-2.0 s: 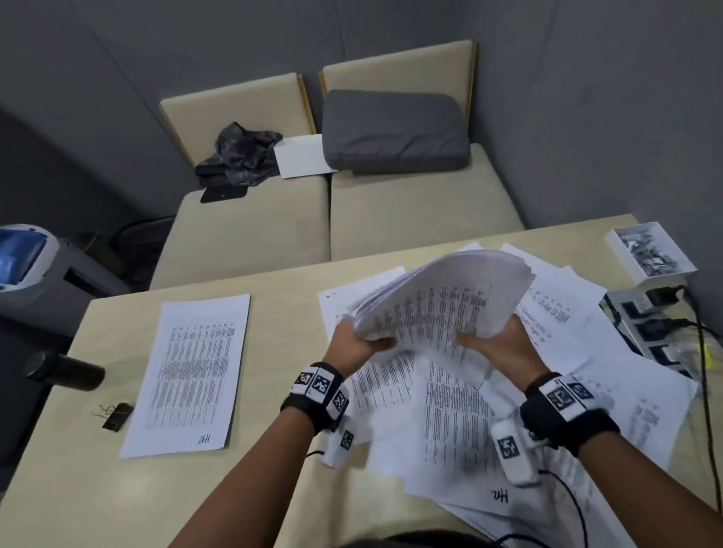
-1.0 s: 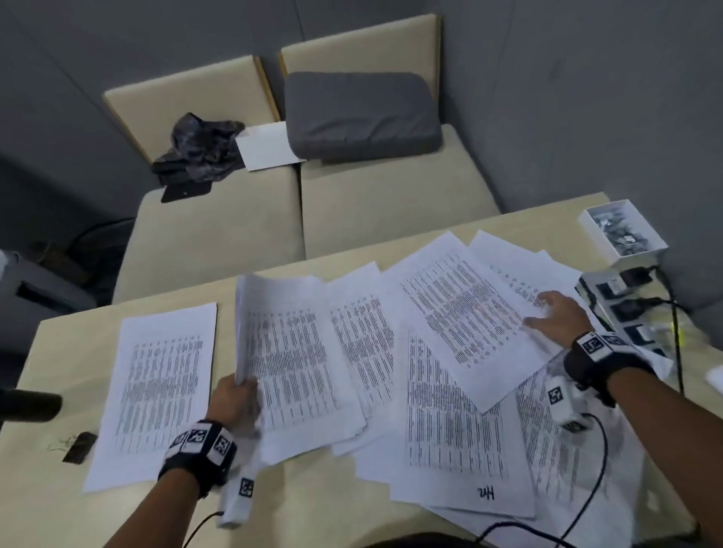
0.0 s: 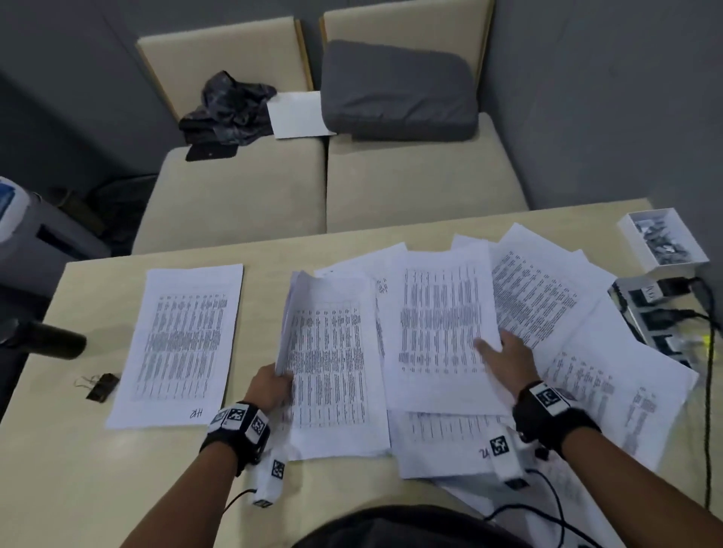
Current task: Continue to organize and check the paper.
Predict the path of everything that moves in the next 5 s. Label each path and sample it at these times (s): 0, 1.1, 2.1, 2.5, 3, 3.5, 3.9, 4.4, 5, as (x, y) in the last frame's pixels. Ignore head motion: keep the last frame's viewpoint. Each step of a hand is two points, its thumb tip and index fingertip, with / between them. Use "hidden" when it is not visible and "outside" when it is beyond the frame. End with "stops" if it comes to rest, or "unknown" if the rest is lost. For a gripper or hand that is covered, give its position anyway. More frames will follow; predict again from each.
thick stack of printed papers: (331, 364) (305, 381) (390, 207) (385, 288) (313, 343) (333, 385) (362, 375) (345, 392) (347, 389)
printed sheet: (441, 328) (378, 284) hidden hidden hidden hidden hidden hidden hidden
printed sheet marked HR: (446, 443) (385, 412) hidden hidden hidden hidden hidden hidden hidden
printed sheet: (367, 269) (367, 269) (367, 269) (367, 269) (367, 269) (367, 269) (367, 269) (367, 269) (441, 354)
left hand: (288, 373)/(288, 383) (291, 391)/(289, 387) (323, 278)/(318, 269) (352, 301)/(341, 268) (270, 327)/(270, 337) (296, 372)/(288, 383) (331, 349)/(333, 355) (303, 391)/(297, 384) (302, 384)/(297, 385)
right hand: (474, 341)/(478, 340) (415, 318)/(428, 294) (396, 255)/(416, 230) (405, 306)/(410, 284) (456, 321)/(460, 300) (444, 356)/(449, 352) (349, 459)/(342, 437) (436, 328)/(455, 326) (463, 374)/(481, 385)

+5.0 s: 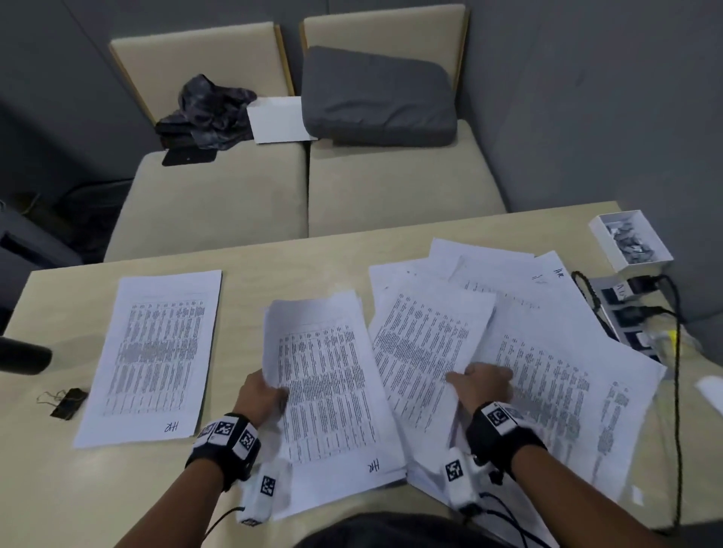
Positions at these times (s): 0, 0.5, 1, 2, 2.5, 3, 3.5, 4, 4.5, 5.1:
thick stack of printed papers: (330, 395) (338, 401) (354, 396) (362, 390) (338, 385) (281, 374) (256, 350) (211, 266) (234, 314) (217, 341)
printed sheet: (424, 356) (439, 292) (364, 404) hidden hidden hidden hidden hidden hidden hidden
few printed sheets: (554, 401) (554, 401) (554, 401) (506, 385) (524, 348) (375, 289) hidden hidden hidden hidden
printed sheet: hidden hidden (467, 407) (467, 407) (467, 407) (467, 407) (467, 407) (467, 407) (467, 407) (320, 376)
left hand: (284, 391)/(279, 393) (296, 391)/(290, 391) (328, 375)/(318, 382) (332, 377)/(322, 374) (303, 377)/(294, 375) (245, 378)/(234, 380) (185, 368)/(202, 361) (178, 303)/(168, 284) (184, 305)/(175, 283) (160, 342)/(165, 355)
right hand: (446, 376)/(463, 386) (482, 276)/(504, 255) (395, 402)/(396, 364) (506, 381)/(545, 376) (564, 314)/(566, 307) (492, 243)/(500, 230) (312, 307)/(312, 292) (253, 281)/(258, 261) (264, 294)/(269, 270) (330, 343)/(339, 307)

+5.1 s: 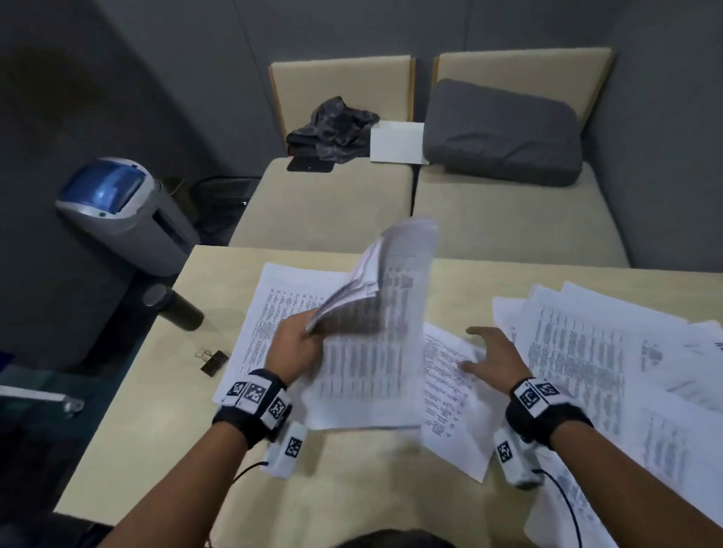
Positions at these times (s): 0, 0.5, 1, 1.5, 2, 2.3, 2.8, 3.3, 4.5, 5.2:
thick stack of printed papers: (371, 339) (348, 383) (396, 394) (427, 385) (426, 389) (427, 388) (393, 396) (439, 401) (434, 407) (432, 414)
printed sheet: (454, 395) (446, 358) (449, 366) (428, 370) hidden hidden hidden hidden hidden hidden
printed sheet: (576, 362) (576, 362) (576, 362) (584, 373) (567, 346) (534, 345) (476, 366) (469, 386) hidden hidden
few printed sheets: hidden (682, 459) (682, 459) (682, 459) (682, 459) (682, 459) (682, 459) (656, 464) (715, 302) hidden
left hand: (323, 329)/(329, 341) (308, 378)/(301, 387) (393, 357)/(381, 362) (395, 383)/(387, 380) (401, 390)/(387, 382) (398, 361)/(385, 371) (393, 344)/(386, 363) (409, 382)/(397, 386) (403, 385)/(393, 386) (419, 397)/(398, 389)
right hand: (457, 365)/(467, 331) (491, 359)/(502, 362) (468, 406)/(492, 383) (593, 394)/(641, 392) (570, 374)/(578, 361) (524, 376)/(546, 359) (482, 389)/(506, 365) (650, 454)/(697, 465) outside (467, 409)/(484, 381)

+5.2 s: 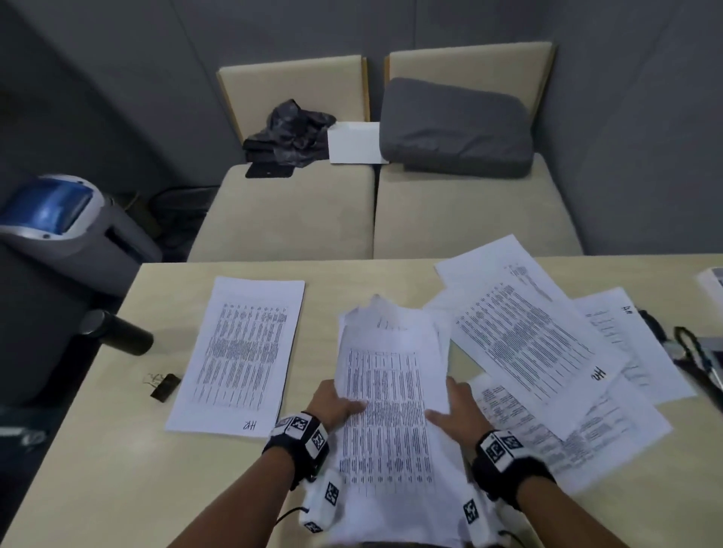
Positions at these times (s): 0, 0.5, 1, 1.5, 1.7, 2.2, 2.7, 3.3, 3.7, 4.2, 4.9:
thick stack of printed papers: (390, 418) (397, 260) (354, 335) (343, 335) (311, 311) (327, 365) (347, 386) (357, 361) (372, 382) (370, 379) (369, 331)
left hand: (374, 403)/(356, 396) (328, 317)/(318, 293) (318, 312)/(315, 307) (282, 318)/(248, 287) (233, 333)/(242, 317) (282, 374)/(274, 347) (278, 408)/(278, 365) (283, 376)/(279, 356) (304, 390)/(305, 359) (359, 349)/(366, 353) (333, 356)/(331, 367)
right hand: (424, 409)/(441, 379) (411, 302)/(434, 287) (374, 287)/(387, 233) (359, 273)/(366, 268) (367, 279)/(375, 263) (407, 383)/(415, 356) (419, 414)/(429, 370) (429, 374)/(433, 357) (436, 384)/(436, 365) (430, 363)/(439, 327) (368, 361)/(383, 339)

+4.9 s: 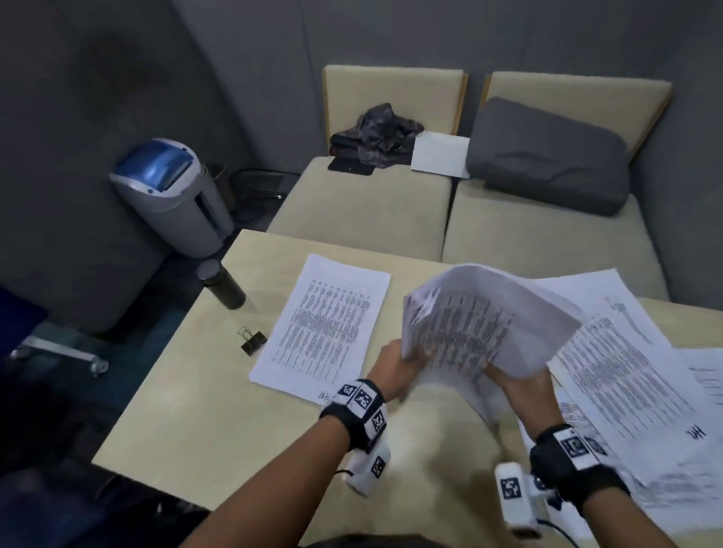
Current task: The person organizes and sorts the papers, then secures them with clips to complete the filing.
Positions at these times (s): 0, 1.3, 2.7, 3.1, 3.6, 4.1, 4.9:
thick stack of printed papers: (480, 330) (331, 333) (319, 320) stops
thin stack of papers marked HR: (621, 379) (621, 379) (612, 348) (599, 393) (569, 400) (567, 403) (602, 486)
left hand: (438, 346)/(423, 357) (336, 293)/(333, 286) (540, 330)/(513, 318) (545, 372)/(541, 370) (521, 362)/(513, 369) (528, 360)/(518, 360) (580, 416)/(567, 401)
right hand: (478, 358)/(492, 341) (480, 384)/(487, 376) (647, 340)/(651, 341) (636, 388)/(636, 376) (666, 394)/(668, 383) (626, 428)/(619, 422) (687, 500)/(722, 516)

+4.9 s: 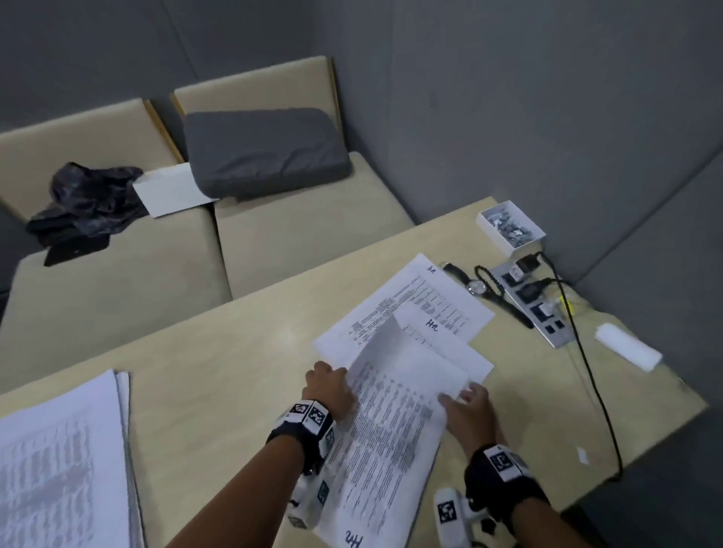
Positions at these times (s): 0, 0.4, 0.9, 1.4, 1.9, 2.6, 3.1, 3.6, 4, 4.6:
thin stack of papers marked HR: (384, 441) (378, 445) (366, 430) (330, 410) (263, 473) (145, 527) outside outside outside outside
printed sheet marked HR: (446, 345) (434, 350) (410, 342) (324, 307) (223, 353) (82, 375) outside hidden hidden hidden
printed sheet marked HR: (407, 303) (407, 303) (407, 303) (415, 326) (320, 298) (147, 524) outside outside outside outside
left hand: (350, 390)/(341, 381) (339, 394)/(329, 380) (348, 386)/(338, 357) (293, 369)/(281, 373) (210, 438)/(200, 447) outside/(61, 479) outside outside outside outside
right hand: (441, 397)/(468, 387) (451, 373)/(469, 348) (420, 370)/(426, 349) (449, 346)/(469, 304) (350, 254)/(350, 230) (178, 401)/(187, 398) outside outside outside (94, 501)/(128, 452)

